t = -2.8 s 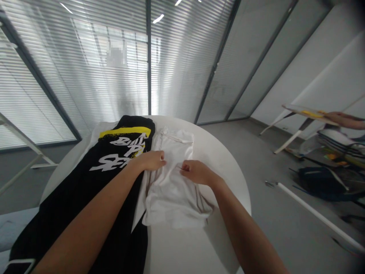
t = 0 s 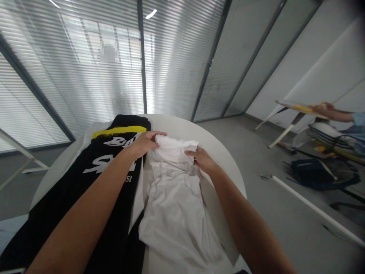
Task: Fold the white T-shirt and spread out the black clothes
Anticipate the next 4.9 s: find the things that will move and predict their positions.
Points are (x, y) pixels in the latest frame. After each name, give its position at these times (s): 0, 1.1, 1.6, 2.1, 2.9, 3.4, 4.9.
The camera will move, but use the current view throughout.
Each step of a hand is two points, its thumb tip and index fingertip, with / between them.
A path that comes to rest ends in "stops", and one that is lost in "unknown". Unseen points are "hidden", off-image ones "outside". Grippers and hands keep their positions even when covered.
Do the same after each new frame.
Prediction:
white T-shirt: (176, 198) (177, 195) (176, 198) (177, 199) (177, 200) (177, 199) (175, 176)
left hand: (158, 148)/(166, 135) (161, 145)/(159, 140) (152, 152)/(156, 152) (161, 152)/(160, 150) (167, 154)/(167, 146) (160, 151)/(160, 145) (150, 151)/(153, 149)

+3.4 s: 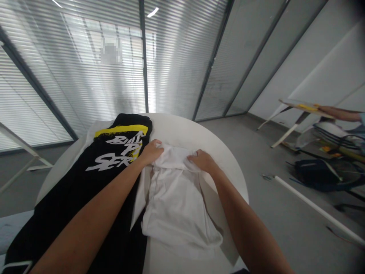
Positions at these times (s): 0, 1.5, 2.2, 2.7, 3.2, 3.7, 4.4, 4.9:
white T-shirt: (178, 198) (176, 175) (175, 173) (175, 175) (175, 176) (174, 173) (170, 163) (170, 148)
left hand: (162, 150)/(161, 144) (151, 150)/(155, 148) (149, 144)/(152, 141) (148, 154)/(153, 158) (170, 156)/(169, 148) (164, 150)/(159, 149) (160, 151)/(156, 144) (167, 164)/(169, 156)
right hand: (189, 157)/(194, 156) (198, 151)/(197, 148) (198, 151)/(198, 150) (199, 153)/(196, 152) (179, 158)/(176, 149) (189, 153)/(190, 155) (188, 160)/(183, 150) (190, 161)/(184, 155)

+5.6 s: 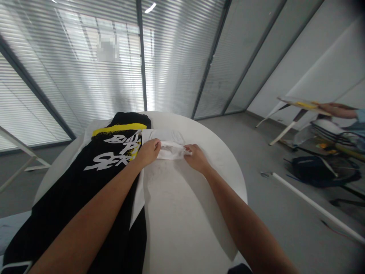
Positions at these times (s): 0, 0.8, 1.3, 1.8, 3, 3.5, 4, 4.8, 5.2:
left hand: (162, 144)/(162, 146) (158, 143)/(158, 147) (162, 154)/(166, 141) (164, 148)/(162, 148) (157, 137)/(158, 146) (159, 139)/(159, 148) (163, 141)/(161, 148) (162, 156)/(162, 155) (151, 162)/(162, 155)
right hand: (186, 154)/(183, 148) (190, 151)/(186, 146) (183, 153)/(183, 151) (188, 147)/(190, 145) (182, 148)/(183, 147) (186, 152)/(188, 153) (169, 153)/(177, 141) (188, 156)/(185, 154) (181, 160)/(183, 153)

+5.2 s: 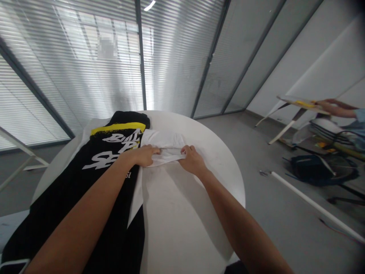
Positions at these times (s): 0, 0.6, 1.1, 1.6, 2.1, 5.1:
white T-shirt: (165, 148) (166, 147) (163, 146) (167, 154) (171, 161) (171, 163)
left hand: (150, 161)/(161, 154) (148, 149)/(154, 146) (143, 154)/(149, 158) (151, 159)/(145, 164) (152, 143)/(148, 153) (145, 160)/(149, 142)
right hand: (180, 159)/(182, 152) (187, 160)/(180, 153) (178, 161)/(173, 152) (183, 157)/(180, 161) (192, 145)/(193, 149) (192, 146)/(192, 141)

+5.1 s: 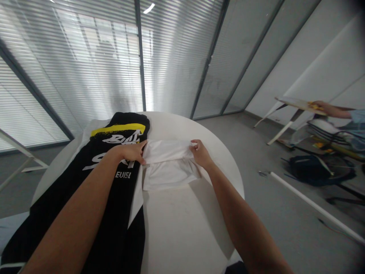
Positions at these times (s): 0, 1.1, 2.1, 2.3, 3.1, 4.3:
left hand: (145, 160)/(149, 143) (151, 144)/(149, 145) (145, 140)/(145, 140) (148, 141)/(145, 139) (153, 142)/(151, 141) (154, 159)/(154, 152)

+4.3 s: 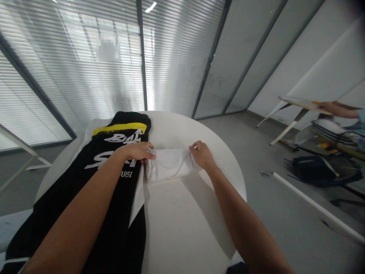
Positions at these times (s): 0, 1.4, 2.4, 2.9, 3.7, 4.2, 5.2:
white T-shirt: (172, 164) (173, 151) (172, 150) (172, 152) stops
left hand: (156, 159)/(156, 152) (154, 145)/(151, 150) (153, 158)/(145, 158) (153, 151)/(144, 158) unknown
right hand: (191, 147)/(191, 147) (193, 149)/(193, 153) (193, 149)/(193, 155) (197, 151)/(195, 154) (195, 147)/(194, 151) (195, 143)/(193, 148) (197, 145)/(196, 150)

